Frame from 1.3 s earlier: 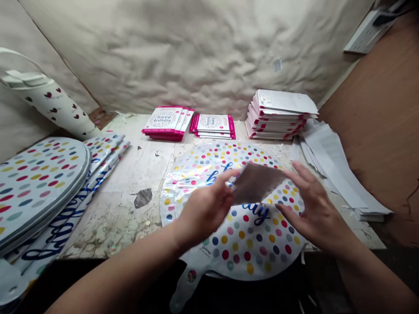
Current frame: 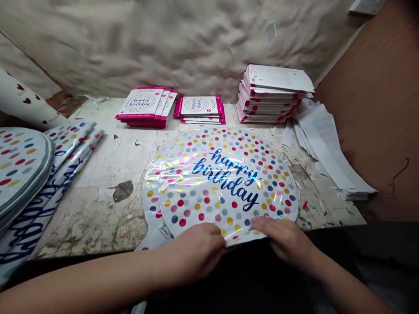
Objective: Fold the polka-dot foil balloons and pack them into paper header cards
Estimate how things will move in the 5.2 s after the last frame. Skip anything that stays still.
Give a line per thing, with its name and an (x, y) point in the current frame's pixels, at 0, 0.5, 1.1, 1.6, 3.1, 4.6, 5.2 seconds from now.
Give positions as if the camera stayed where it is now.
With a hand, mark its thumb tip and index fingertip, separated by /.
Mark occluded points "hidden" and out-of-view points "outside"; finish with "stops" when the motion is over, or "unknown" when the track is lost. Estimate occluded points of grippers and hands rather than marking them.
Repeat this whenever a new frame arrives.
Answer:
polka-dot birthday foil balloon: (228, 185) (227, 186) (224, 190) (226, 161) (203, 150) (193, 154) (238, 134)
left hand: (224, 261)/(227, 265) (211, 228)/(213, 227) (171, 217)/(195, 212) (176, 164)/(176, 169) unknown
right hand: (272, 234)/(251, 228) (230, 221)/(233, 230) (287, 216)/(274, 196) (283, 161)/(284, 170) (176, 162)/(167, 162) (184, 184)/(188, 174) (265, 160)/(255, 150)

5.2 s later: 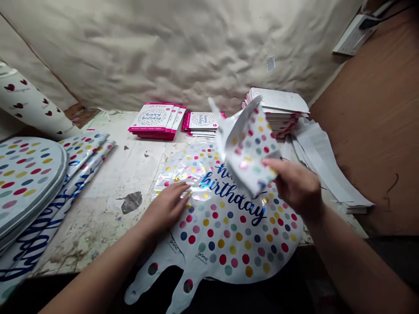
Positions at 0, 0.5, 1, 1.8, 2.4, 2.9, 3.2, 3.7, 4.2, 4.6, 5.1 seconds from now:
polka-dot birthday foil balloon: (247, 148) (231, 213) (228, 211) (231, 214) (233, 217) (231, 216) (238, 216) (225, 211) (238, 183) (237, 190) (236, 176)
left hand: (189, 198)/(190, 187) (210, 180)/(210, 156) (210, 169)/(206, 166) (222, 205)/(220, 181) (226, 202)/(219, 177) (239, 183)/(236, 177) (215, 185)/(211, 186) (197, 175)/(198, 168) (242, 227)/(242, 229) (228, 198)/(218, 174) (256, 205)/(256, 187)
right hand: (275, 173)/(264, 163) (257, 238)/(242, 230) (257, 234)/(243, 227) (256, 237)/(242, 229) (252, 186)/(260, 193) (252, 183)/(253, 187) (260, 176)/(260, 183) (263, 207)/(251, 198) (274, 162)/(269, 168) (273, 149)/(275, 159) (270, 174)/(261, 167)

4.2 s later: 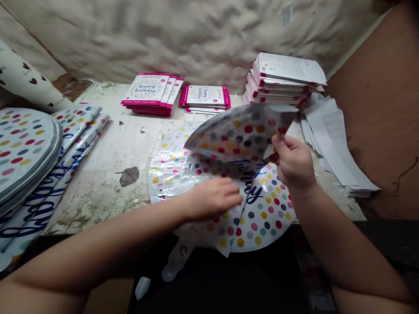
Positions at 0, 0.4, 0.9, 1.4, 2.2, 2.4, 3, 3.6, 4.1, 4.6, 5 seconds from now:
polka-dot birthday foil balloon: (232, 161) (233, 170) (232, 154) (220, 170) (223, 168) (220, 180) (217, 174) (214, 178) (209, 182) (227, 186) (225, 205)
left hand: (234, 204)/(234, 206) (223, 177)/(215, 153) (251, 185)/(254, 168) (206, 217)/(215, 210) (233, 207)/(227, 209) (243, 192)/(247, 188) (192, 160)/(194, 147) (227, 217)/(222, 190) (229, 220)/(225, 193) (209, 200)/(219, 184) (207, 208)/(221, 202)
right hand: (274, 138)/(268, 146) (275, 128)/(277, 139) (268, 153)/(259, 145) (241, 199)/(227, 190) (242, 205)/(231, 192) (248, 207)/(234, 205) (250, 168)/(253, 180) (243, 167)/(249, 178) (244, 184)/(237, 173) (250, 208)/(257, 189) (240, 213)/(226, 209)

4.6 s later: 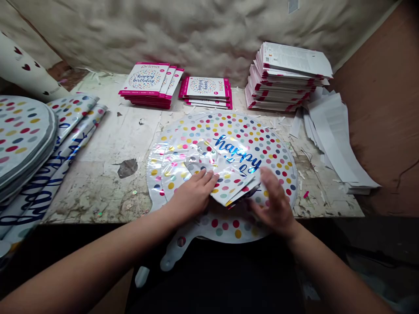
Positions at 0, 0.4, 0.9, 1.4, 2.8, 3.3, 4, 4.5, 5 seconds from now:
polka-dot birthday foil balloon: (226, 179) (224, 198) (224, 171) (223, 170) (186, 165) (200, 194) (269, 151) (265, 156) (258, 142)
pink and white paper balloon packet: (296, 58) (296, 58) (296, 58) (296, 58) (296, 54) (241, 111) (224, 175) (219, 170) (233, 161)
left hand: (208, 192)/(218, 177) (205, 199)/(219, 194) (211, 172)/(204, 178) (216, 184)/(217, 163) (176, 153)/(179, 142) (177, 184)/(189, 174) (243, 160)/(245, 160) (249, 165)/(246, 162) (252, 148)/(250, 144)
right hand: (248, 201)/(256, 181) (238, 205)/(225, 202) (234, 163)/(238, 173) (236, 182)/(240, 166) (289, 74)/(283, 65) (243, 128)/(230, 116) (273, 154)/(277, 157) (275, 157)/(270, 156) (266, 155)/(264, 141)

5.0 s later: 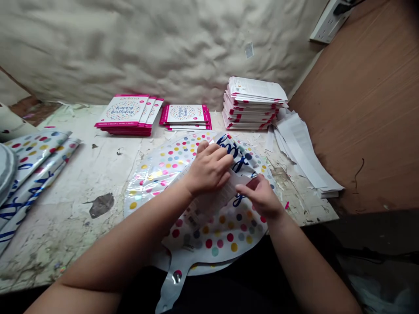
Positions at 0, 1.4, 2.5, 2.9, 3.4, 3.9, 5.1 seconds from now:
pink and white paper balloon packet: (213, 188) (213, 230) (210, 214) (221, 220) (219, 214) (224, 202) (202, 186)
left hand: (229, 172)/(228, 168) (195, 191)/(190, 198) (197, 203)/(196, 215) (208, 209)/(211, 218) (201, 205)/(203, 214) (204, 221)/(212, 200) (195, 206)/(198, 210)
right hand: (241, 179)/(240, 164) (230, 155)/(228, 169) (221, 195)/(215, 199) (218, 202)/(214, 206) (234, 190)/(230, 192) (216, 232)/(226, 197) (214, 221)/(206, 210)

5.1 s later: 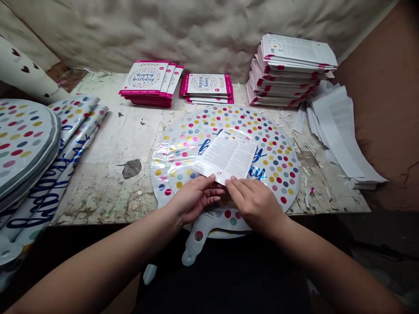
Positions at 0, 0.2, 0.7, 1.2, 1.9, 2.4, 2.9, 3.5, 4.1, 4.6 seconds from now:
pink and white paper balloon packet: (227, 157) (228, 158) (229, 157) (290, 150) (204, 76) (204, 81) stops
polka-dot birthday foil balloon: (239, 174) (239, 174) (239, 174) (239, 174) (239, 174) (238, 158) (236, 165) stops
left hand: (216, 177)/(218, 181) (215, 175)/(215, 176) (216, 176)/(214, 180) (240, 161)/(248, 127) (196, 87)/(202, 85) (232, 219)/(227, 214) (228, 229)/(222, 225) (227, 227)/(225, 228) (230, 220)/(219, 216) (182, 212)/(198, 193)
right hand: (235, 193)/(226, 182) (235, 195)/(225, 184) (233, 179)/(228, 181) (293, 160)/(296, 136) (287, 181)/(282, 174) (265, 213)/(248, 203) (267, 213)/(249, 209) (251, 228)/(240, 214) (243, 222)/(248, 219) (248, 190)/(247, 197)

